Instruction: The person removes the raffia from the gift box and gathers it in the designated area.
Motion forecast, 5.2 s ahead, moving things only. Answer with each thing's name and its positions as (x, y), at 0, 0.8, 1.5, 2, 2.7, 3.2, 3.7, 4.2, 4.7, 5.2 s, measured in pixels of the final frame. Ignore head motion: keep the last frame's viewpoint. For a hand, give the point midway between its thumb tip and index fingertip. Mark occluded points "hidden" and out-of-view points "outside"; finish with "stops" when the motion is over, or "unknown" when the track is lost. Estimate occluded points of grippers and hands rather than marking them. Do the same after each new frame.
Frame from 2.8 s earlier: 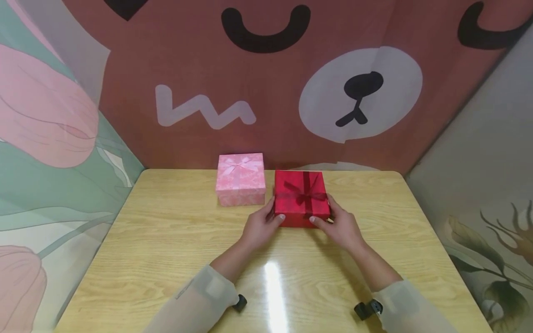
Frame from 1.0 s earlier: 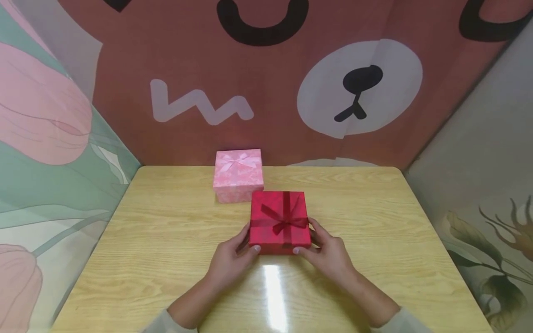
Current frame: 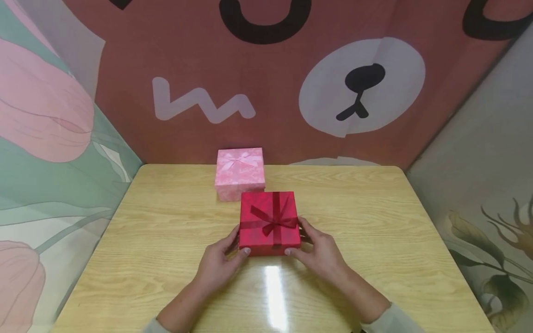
red gift box lid with ribbon bow: (269, 219) (269, 219) (269, 212) (265, 208) (251, 206) (238, 205) (221, 211) (200, 209) (188, 213) (179, 217)
red gift box base: (269, 251) (270, 224) stops
left hand: (246, 238) (246, 237) (245, 231) (240, 228) (225, 224) (210, 223) (192, 225) (173, 227) (154, 228) (143, 224)
right hand: (292, 234) (294, 233) (295, 227) (292, 223) (281, 222) (267, 219) (254, 221) (239, 227) (222, 231) (209, 237)

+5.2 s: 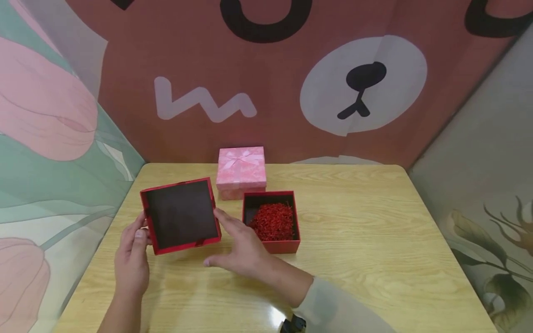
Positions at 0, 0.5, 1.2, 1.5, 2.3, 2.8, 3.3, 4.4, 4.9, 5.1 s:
red gift box lid with ribbon bow: (181, 216) (175, 222) (175, 225) (177, 227) (179, 229) (179, 227) stops
left hand: (145, 222) (141, 224) (142, 224) (144, 223) (153, 222) (160, 224) (157, 222) (157, 216) (179, 214) (190, 214)

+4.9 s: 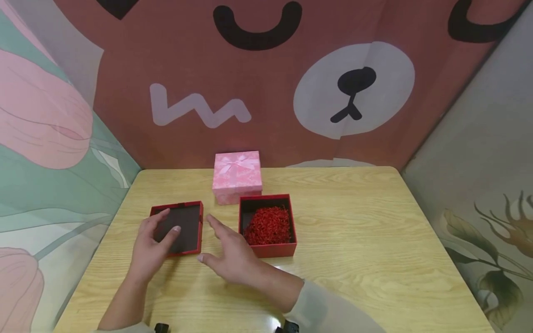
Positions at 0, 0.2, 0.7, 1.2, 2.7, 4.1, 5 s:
bunch of red raffia: (268, 226) (268, 226) (268, 226) (268, 226) (253, 226) (251, 233) (256, 228)
left hand: (175, 219) (186, 219) (210, 222) (229, 227) (249, 229) stops
right hand: (204, 234) (208, 232) (227, 224) (245, 217) (252, 224) (254, 241) (253, 239)

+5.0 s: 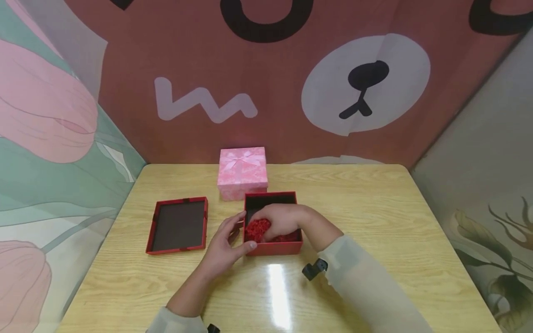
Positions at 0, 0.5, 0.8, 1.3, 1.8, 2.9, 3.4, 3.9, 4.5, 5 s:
bunch of red raffia: (263, 230) (272, 226) (281, 224) (293, 221) (307, 218) (334, 210) (348, 207) stops
right hand: (258, 237) (262, 226) (268, 221) (281, 217) (296, 213) (329, 198) (346, 194) (355, 192) (355, 190) (358, 188)

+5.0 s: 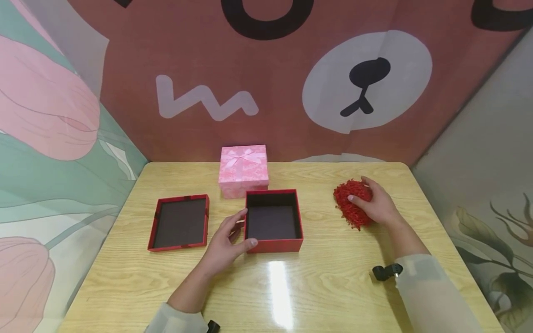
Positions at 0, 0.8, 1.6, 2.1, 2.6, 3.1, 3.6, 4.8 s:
red gift box base: (273, 221) (273, 221) (273, 221) (273, 221) (273, 221) (274, 220) (284, 216) (301, 201)
left hand: (254, 225) (254, 225) (253, 225) (254, 224) (254, 224) (254, 224) (265, 220) (285, 201)
right hand: (359, 185) (355, 183) (321, 208) (303, 223) (297, 227) (297, 224) (307, 220) (325, 206)

